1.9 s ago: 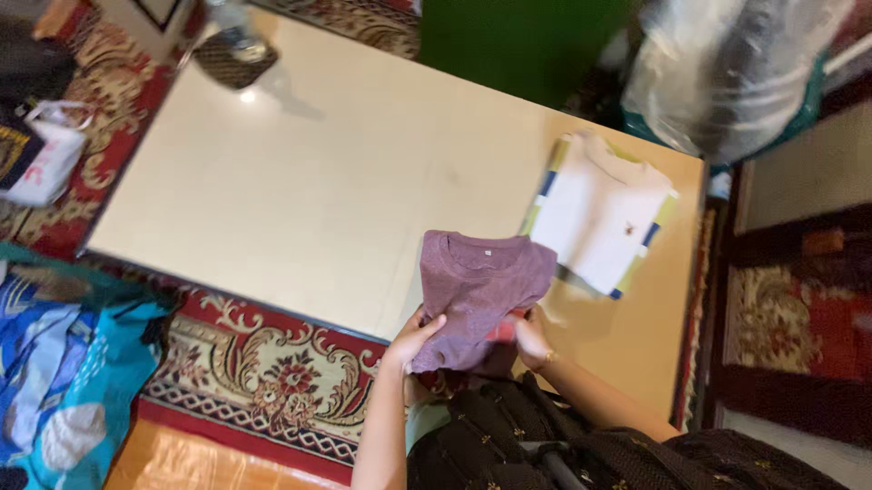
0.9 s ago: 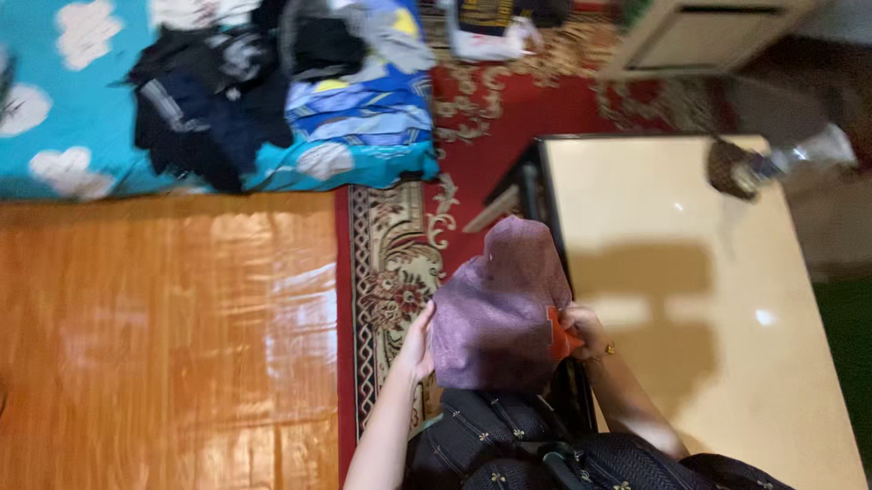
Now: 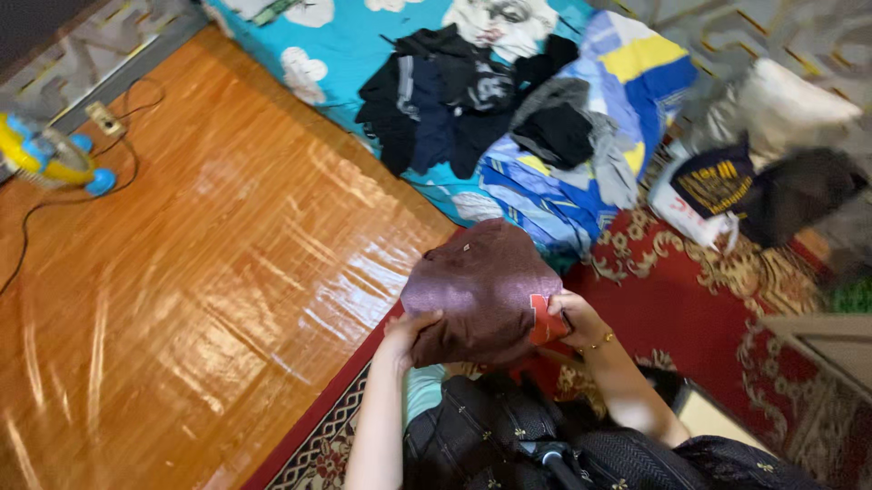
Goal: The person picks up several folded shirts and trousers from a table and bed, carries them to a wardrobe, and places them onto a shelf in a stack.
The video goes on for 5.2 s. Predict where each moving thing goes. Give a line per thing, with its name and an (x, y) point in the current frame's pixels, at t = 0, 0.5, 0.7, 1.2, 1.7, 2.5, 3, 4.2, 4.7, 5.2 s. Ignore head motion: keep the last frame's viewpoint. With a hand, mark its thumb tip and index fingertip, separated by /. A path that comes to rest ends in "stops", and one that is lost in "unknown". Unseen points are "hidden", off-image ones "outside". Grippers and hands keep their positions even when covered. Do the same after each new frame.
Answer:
purple folded T-shirt with red patch: (482, 297) (397, 195) (350, 181) (248, 153) (146, 100) outside outside outside outside outside
left hand: (439, 311)/(440, 293) (352, 207)/(359, 194) (306, 200)/(316, 194) (205, 181)/(214, 177) (127, 116)/(110, 115) outside outside outside outside outside
right hand: (553, 310)/(532, 298) (447, 169)/(433, 179) (400, 155)/(395, 167) (267, 108)/(265, 118) (156, 41)/(159, 62) outside outside outside outside outside

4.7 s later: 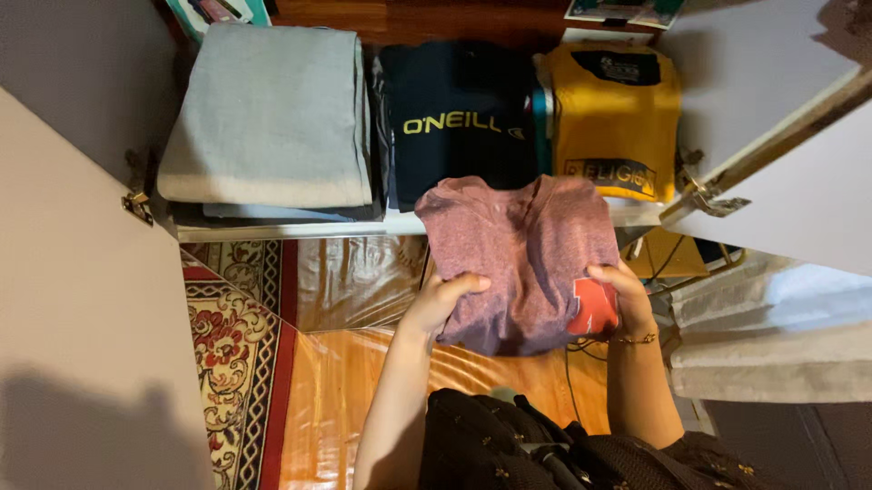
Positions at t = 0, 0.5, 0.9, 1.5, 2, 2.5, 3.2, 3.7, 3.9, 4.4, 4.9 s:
purple folded T-shirt with red patch: (523, 264) (527, 133) (465, 120) (462, 111) (458, 112) (451, 130) (451, 130) (451, 130) (451, 130) hidden hidden
left hand: (480, 282)/(487, 262) (461, 122)/(453, 114) (416, 154)/(390, 137) (461, 153)/(445, 117) (460, 138)/(439, 104) (414, 209)/(398, 181) (449, 467)/(427, 450) outside outside outside outside
right hand: (597, 268)/(579, 234) (600, 106)/(589, 103) (525, 137)/(522, 122) (494, 160)/(520, 128) (493, 161)/(506, 124) (495, 279)/(510, 244) (504, 386)/(503, 349) (443, 487)/outside outside outside outside

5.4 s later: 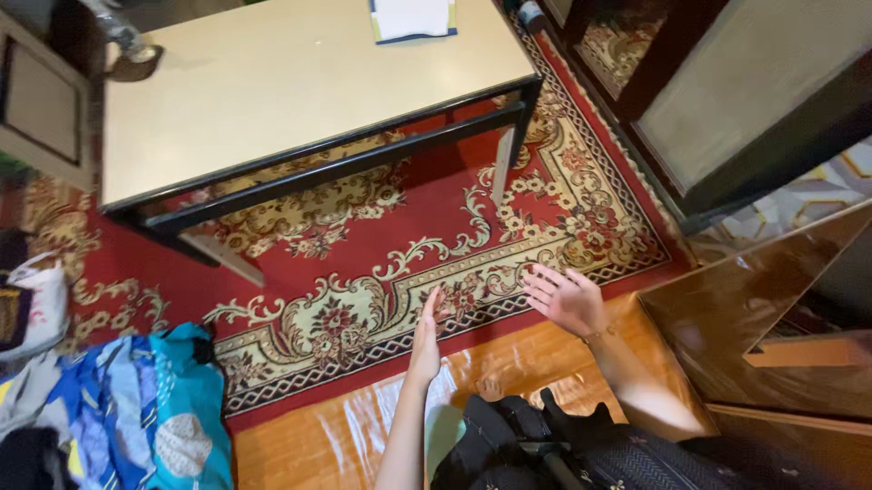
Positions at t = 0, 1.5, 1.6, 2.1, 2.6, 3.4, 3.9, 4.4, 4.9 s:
white folded T-shirt with small logo: (411, 16) (411, 16) (411, 16) (411, 16) (414, 17) (429, 1) outside outside outside
left hand: (428, 315)/(436, 290) (380, 81)/(397, 83) (383, 62)/(398, 66) (421, 33)/(411, 26) (424, 34)/(429, 24) outside outside outside outside
right hand: (569, 270)/(536, 268) (502, 62)/(479, 63) (497, 35)/(475, 40) outside outside outside outside outside outside

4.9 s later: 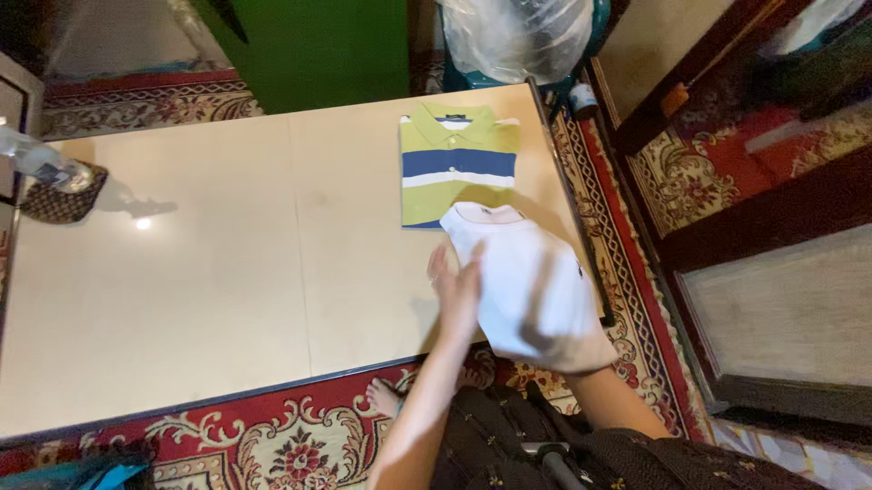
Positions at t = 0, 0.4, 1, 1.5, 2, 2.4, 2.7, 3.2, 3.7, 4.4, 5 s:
white folded T-shirt with small logo: (525, 286) (424, 310) (267, 380) outside outside outside outside outside outside outside outside
left hand: (481, 259)/(458, 233) (394, 318)/(390, 300) (194, 435)/(174, 394) outside outside outside outside outside outside outside outside
right hand: (505, 309)/(525, 254) (416, 317)/(411, 275) (309, 303)/(300, 306) (131, 468)/(137, 472) outside outside outside outside outside outside outside

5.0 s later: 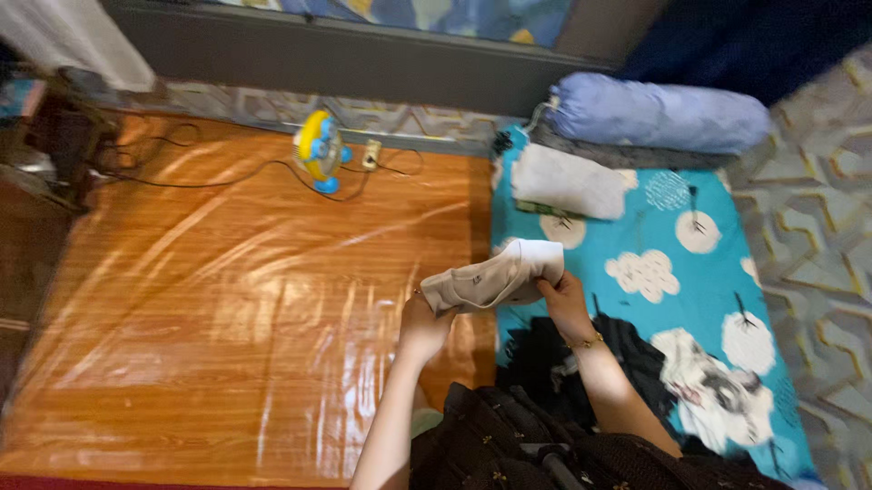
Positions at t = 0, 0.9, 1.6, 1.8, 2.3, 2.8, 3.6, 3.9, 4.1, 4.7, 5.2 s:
white folded T-shirt with small logo: (493, 278) (342, 189) (184, 162) (100, 158) outside outside outside outside outside outside outside
left hand: (455, 308)/(456, 292) (302, 201)/(293, 191) (135, 181)/(116, 178) (43, 186)/(27, 184) outside outside outside outside outside outside outside
right hand: (537, 279)/(532, 269) (377, 174)/(372, 171) (200, 119)/(190, 116) (121, 118)/(107, 112) outside outside outside outside outside outside outside

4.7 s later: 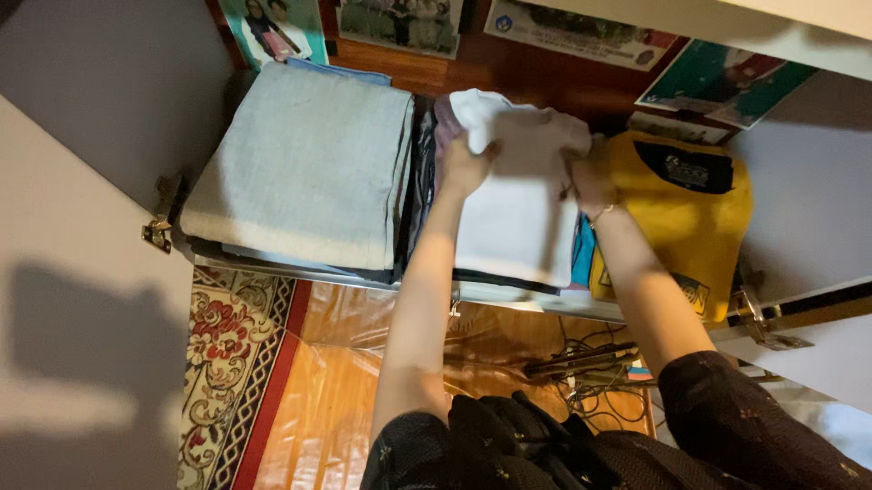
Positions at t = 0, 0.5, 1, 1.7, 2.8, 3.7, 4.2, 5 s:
left hand: (494, 136)/(466, 119) (514, 166)/(488, 124) (511, 213)/(504, 173) (439, 304)/(423, 263) outside outside outside outside
right hand: (563, 146)/(571, 148) (570, 145)/(594, 116) (532, 211)/(551, 176) (513, 309)/(552, 283) outside/(527, 486) outside outside outside

